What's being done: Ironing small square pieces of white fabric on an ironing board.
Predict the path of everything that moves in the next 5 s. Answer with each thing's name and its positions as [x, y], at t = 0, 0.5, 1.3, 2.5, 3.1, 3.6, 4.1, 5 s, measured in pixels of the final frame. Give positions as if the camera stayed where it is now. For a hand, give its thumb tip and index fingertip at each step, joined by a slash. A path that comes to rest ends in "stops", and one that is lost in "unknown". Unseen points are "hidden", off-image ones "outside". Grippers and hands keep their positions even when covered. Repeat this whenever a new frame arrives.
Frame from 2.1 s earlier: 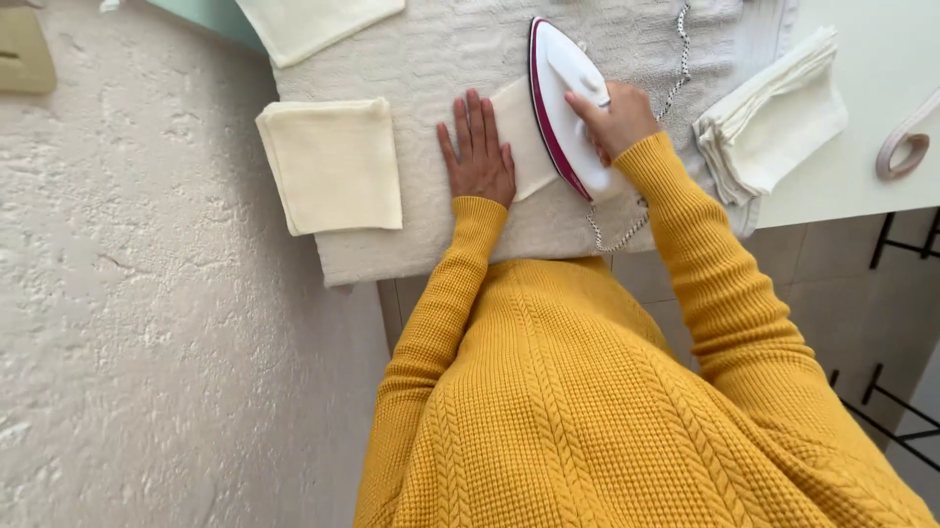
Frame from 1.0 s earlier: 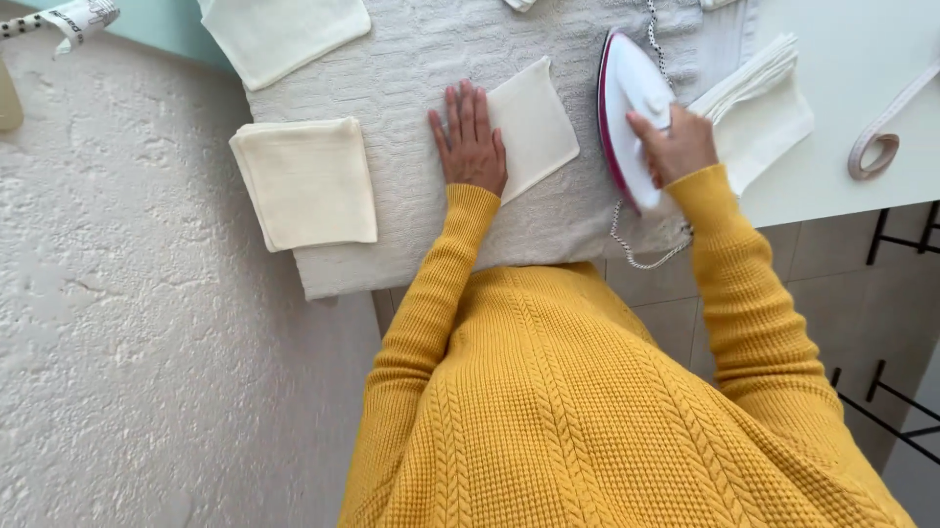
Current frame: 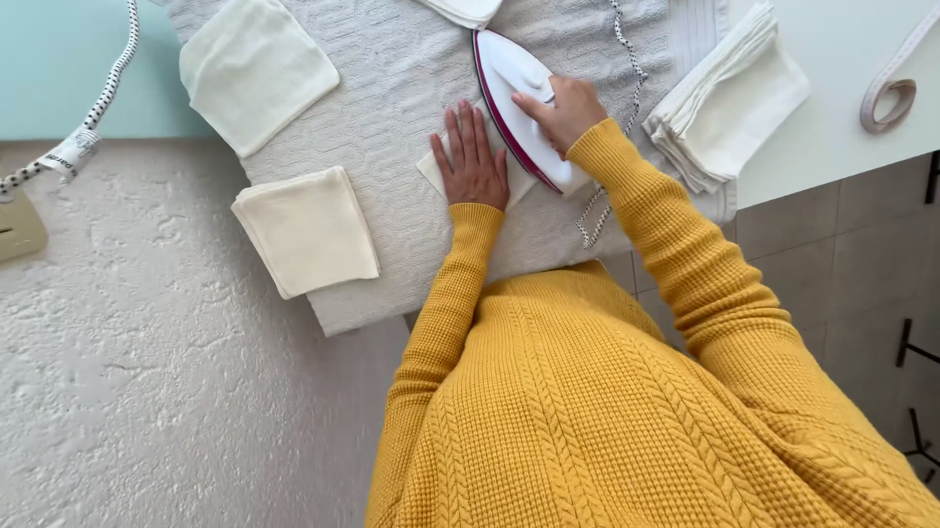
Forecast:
white and magenta iron: [524, 113] [532, 123] [567, 135] [556, 138] [593, 113] stops
white fabric piece: [489, 151] [494, 151] [490, 158] [484, 162] [488, 148] outside outside hidden
stack of white fabric rectangles: [464, 9] [464, 9] [464, 9] [464, 9] [464, 9] [464, 9] [464, 9] outside
left hand: [503, 150]/[474, 112] [506, 153]/[474, 114] [460, 197]/[429, 167] [443, 187]/[402, 162] [456, 157]/[445, 149] [488, 17]/outside outside outside
right hand: [514, 96]/[542, 117] [523, 109]/[551, 124] [559, 129]/[586, 141] [548, 123]/[567, 138] [510, 121]/[488, 93] outside outside outside

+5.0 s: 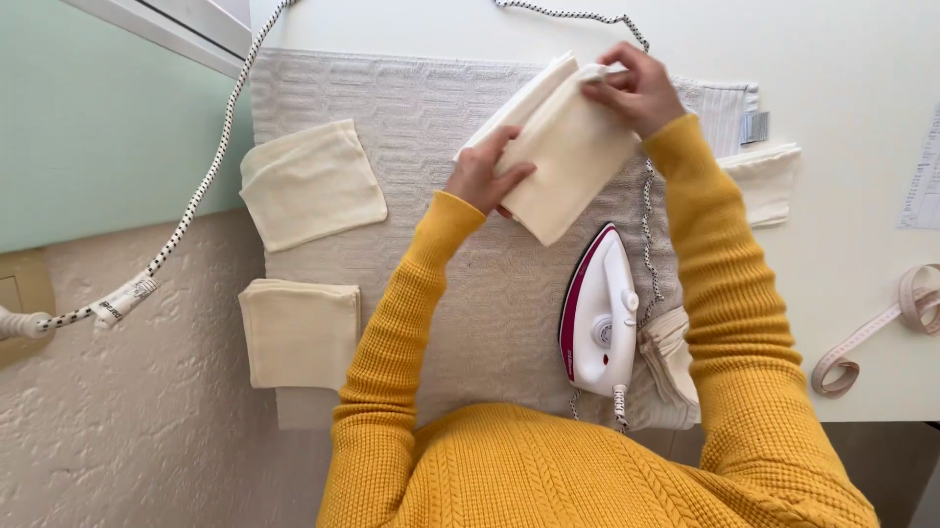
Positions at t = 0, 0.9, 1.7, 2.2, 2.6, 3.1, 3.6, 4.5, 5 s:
stack of white fabric rectangles: [558, 150] [558, 165] [451, 364] [424, 168] [480, 133] [459, 162] [459, 162] [461, 148] [463, 144]
stack of cream fabric squares: [301, 334] [301, 334] [301, 334] [301, 334] [318, 322] [380, 359] [447, 278] [453, 254] [453, 254]
left hand: [537, 168]/[528, 133] [520, 178]/[496, 155] [404, 395]/[404, 372] [288, 313]/[210, 295] [291, 304]/[270, 287] [368, 375]/[355, 352] [393, 307]/[400, 303] [425, 123]/[394, 91] [383, 103]/[370, 73]
right hand: [587, 86]/[598, 72] [588, 158]/[584, 133] [442, 356]/[434, 336] [428, 149]/[425, 123] [509, 123]/[523, 110] [461, 304]/[458, 286] [472, 274]/[485, 257] [509, 132]/[536, 114] [497, 135]/[533, 111]

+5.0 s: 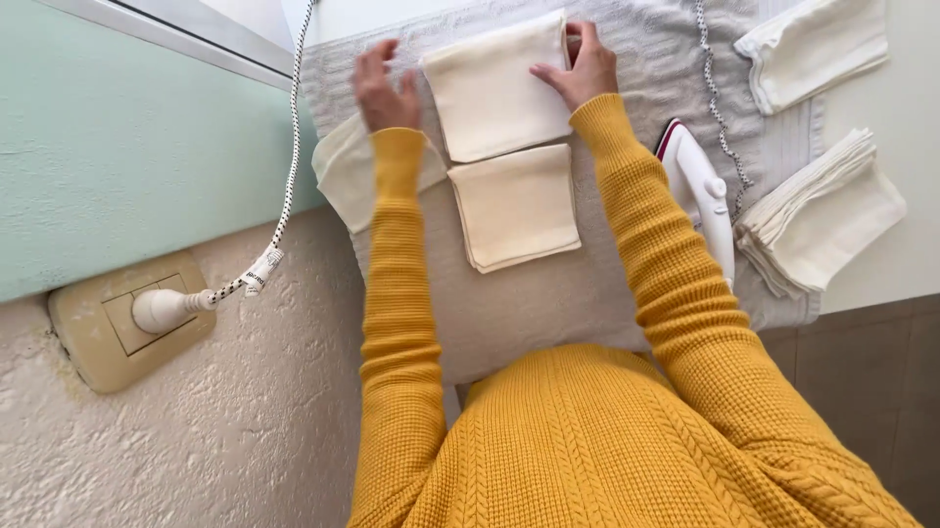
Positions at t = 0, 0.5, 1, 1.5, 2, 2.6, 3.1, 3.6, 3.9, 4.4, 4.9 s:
white and magenta iron: [702, 198] [702, 198] [702, 198] [702, 198] [702, 198] [677, 236] [581, 315] [544, 320] [527, 322] [520, 326] [524, 333]
stack of white fabric rectangles: [499, 88] [491, 90] [489, 88] [483, 148] [483, 148] hidden hidden hidden hidden hidden hidden
white fabric piece: [357, 169] [393, 162] [395, 162] [480, 320] [566, 347] [560, 327] [547, 330] [550, 323] stops
left hand: [415, 71]/[397, 43] [394, 147]/[368, 120] [384, 136]/[362, 117] [478, 329]/[475, 313] [523, 351]/[520, 347] [515, 314]/[498, 320] [503, 310]/[492, 315] [494, 326]/[482, 310] [488, 335]/[470, 310] stops
right hand: [531, 68]/[562, 32] [504, 69]/[516, 25] [513, 70]/[542, 22] [485, 321]/[476, 297] [596, 319]/[616, 310] [683, 227]/[687, 227] [580, 341]/[602, 327] [541, 348]/[568, 331] [520, 348]/[548, 336] [512, 351]/[542, 332] [514, 352]/[539, 325]

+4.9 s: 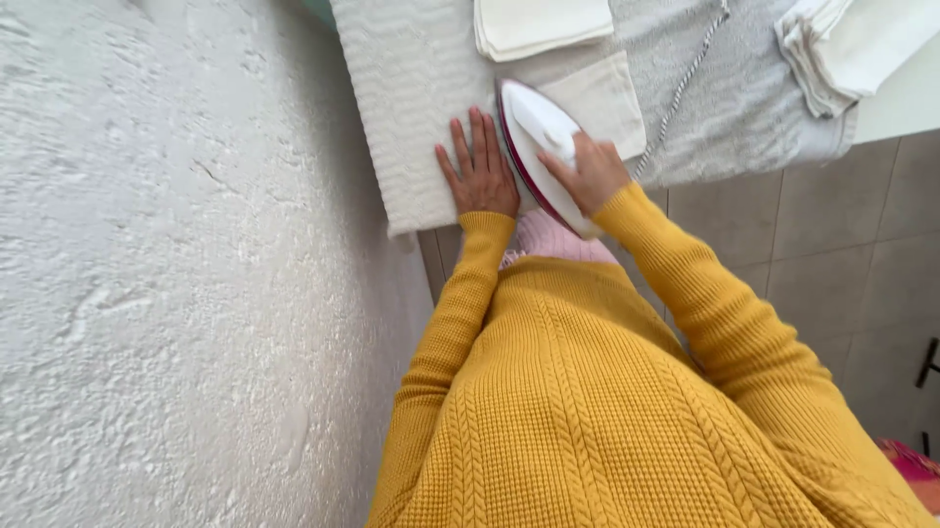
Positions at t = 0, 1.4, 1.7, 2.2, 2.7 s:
white and magenta iron: [543, 151] [556, 148] [556, 143] [566, 143] [571, 140]
right hand: [537, 154]/[565, 130] [547, 144]/[572, 136] [548, 140]/[572, 132] [556, 134]/[583, 131] [560, 133]/[592, 135]

